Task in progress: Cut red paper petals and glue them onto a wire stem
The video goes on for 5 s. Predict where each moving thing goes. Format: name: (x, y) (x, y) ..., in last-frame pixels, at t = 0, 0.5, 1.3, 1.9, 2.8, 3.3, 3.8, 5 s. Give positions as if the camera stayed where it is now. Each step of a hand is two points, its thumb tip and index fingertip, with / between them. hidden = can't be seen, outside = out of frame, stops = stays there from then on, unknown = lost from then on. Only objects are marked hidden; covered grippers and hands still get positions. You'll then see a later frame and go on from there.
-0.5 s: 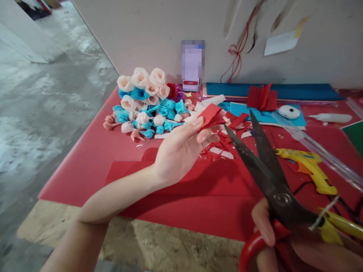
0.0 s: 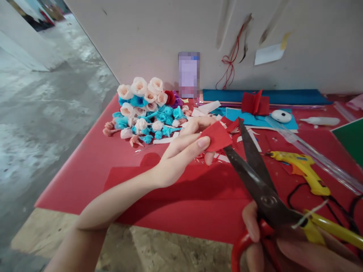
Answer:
scissors with red and yellow handles: hidden hidden (261, 194) (235, 156) (227, 146) stops
small red paper petal piece: (217, 137) (228, 154) (223, 155) (212, 131) (244, 183) (252, 195) (257, 204) (253, 210)
left hand: (207, 138)/(207, 166) (218, 155)/(218, 174) (214, 152)/(211, 168) (204, 135)/(203, 154) (234, 183)/(232, 183) (234, 194)/(246, 195) (243, 205)/(243, 206) (235, 208)/(244, 207)

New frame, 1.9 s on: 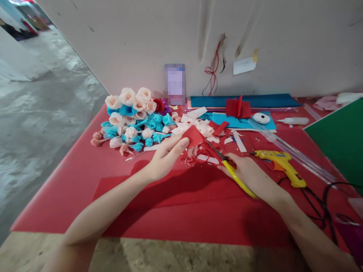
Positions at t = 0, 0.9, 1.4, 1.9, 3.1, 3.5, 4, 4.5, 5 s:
scissors with red and yellow handles: (221, 157) (214, 148) stops
small red paper petal piece: (193, 137) (225, 181) (232, 192) (235, 199) (232, 205) (220, 196) hidden hidden hidden
long red crepe paper strip: (173, 190) (173, 190) (173, 190) (173, 190) (173, 190) (173, 190) (173, 190) (188, 198) (168, 197)
left hand: (186, 140)/(187, 158) (216, 183)/(216, 183) (215, 192)/(224, 192) (222, 201)/(223, 202) (217, 205)/(223, 203) (214, 193)/(231, 193) (196, 161)/(206, 158) (179, 201)/(190, 199) (145, 191)/(145, 185)
right hand: (223, 165)/(223, 162) (219, 181)/(221, 182) (222, 190)/(218, 191) (222, 197)/(222, 204) (221, 199)/(219, 204) (225, 190)/(222, 196) (221, 171)/(220, 174) (221, 189)/(220, 194) (229, 181)/(228, 184)

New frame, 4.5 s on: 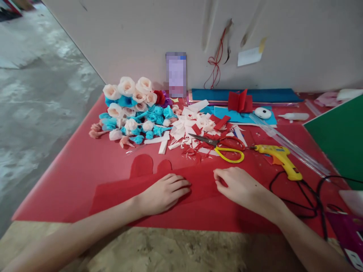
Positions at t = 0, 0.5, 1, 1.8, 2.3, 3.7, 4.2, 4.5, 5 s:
small red paper petal piece: hidden hidden hidden hidden hidden (191, 167) (178, 168) (177, 168) (180, 173)
long red crepe paper strip: (190, 189) (171, 189) (173, 188) (182, 184) (183, 185) (178, 195) stops
left hand: (180, 193)/(191, 190) (147, 183)/(147, 176) (147, 178)/(148, 179) (174, 189)/(186, 175) (171, 193)/(184, 181) (169, 183)/(176, 177) (166, 182)/(175, 179) (167, 184)/(177, 180) (168, 184)/(179, 181)
right hand: (222, 181)/(222, 186) (230, 173)/(229, 176) (230, 174)/(230, 177) (227, 174)/(227, 176) (230, 176)/(229, 179) (194, 166)/(193, 168) (176, 169)/(181, 170) (176, 170)/(180, 169) (214, 153)/(213, 154)

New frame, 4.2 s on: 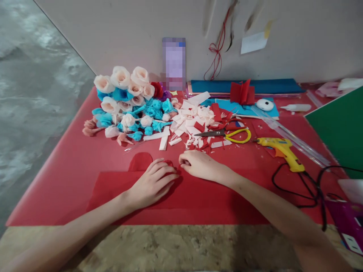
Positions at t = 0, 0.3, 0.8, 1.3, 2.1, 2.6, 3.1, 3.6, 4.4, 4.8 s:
thin wire stem: hidden hidden hidden hidden hidden (279, 119) (282, 114) (283, 104) (226, 116) (226, 116)
left hand: (170, 180)/(179, 176) (171, 182)/(181, 177) (171, 182)/(183, 178) (171, 181)/(184, 178) (171, 181)/(184, 177) (171, 182)/(183, 177) (171, 181)/(183, 178) (145, 153)/(148, 152) (116, 154)/(123, 156) (117, 157)/(124, 161)
right hand: (179, 166)/(183, 166) (179, 166)/(183, 166) (218, 148)/(216, 149) (236, 112)/(236, 107) (269, 113)/(270, 111) (278, 119)/(278, 117) (285, 113)/(284, 112) (284, 105)/(284, 104) (230, 119)/(228, 119) (227, 120)/(224, 121)

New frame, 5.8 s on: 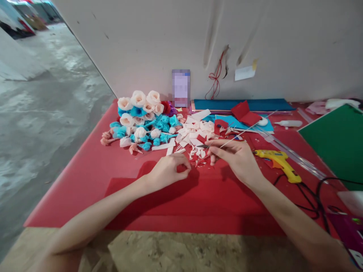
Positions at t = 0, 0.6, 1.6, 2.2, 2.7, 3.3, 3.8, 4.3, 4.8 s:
scissors with red and yellow handles: (213, 145) (213, 145) (213, 145) (213, 145) (213, 145) (213, 145) (222, 145) (229, 140) (239, 150)
thin wire stem: (238, 135) (229, 142) (216, 139) (208, 133) (214, 129) (235, 127) (220, 132) (218, 127) (208, 126)
left hand: (187, 170)/(190, 172) (209, 169)/(213, 166) (205, 165)/(207, 167) (207, 166)/(207, 168) (206, 167)/(210, 168) (209, 164)/(215, 165) (210, 163)/(212, 166) (209, 160)/(211, 163) (200, 154)/(205, 155)
right hand: (210, 147)/(206, 147) (212, 155)/(210, 159) (206, 158)/(202, 161) (204, 161)/(205, 161) (207, 159)/(209, 161) (209, 156)/(215, 161) (228, 147)/(224, 143) (238, 143)/(231, 131) (238, 162)/(228, 156)

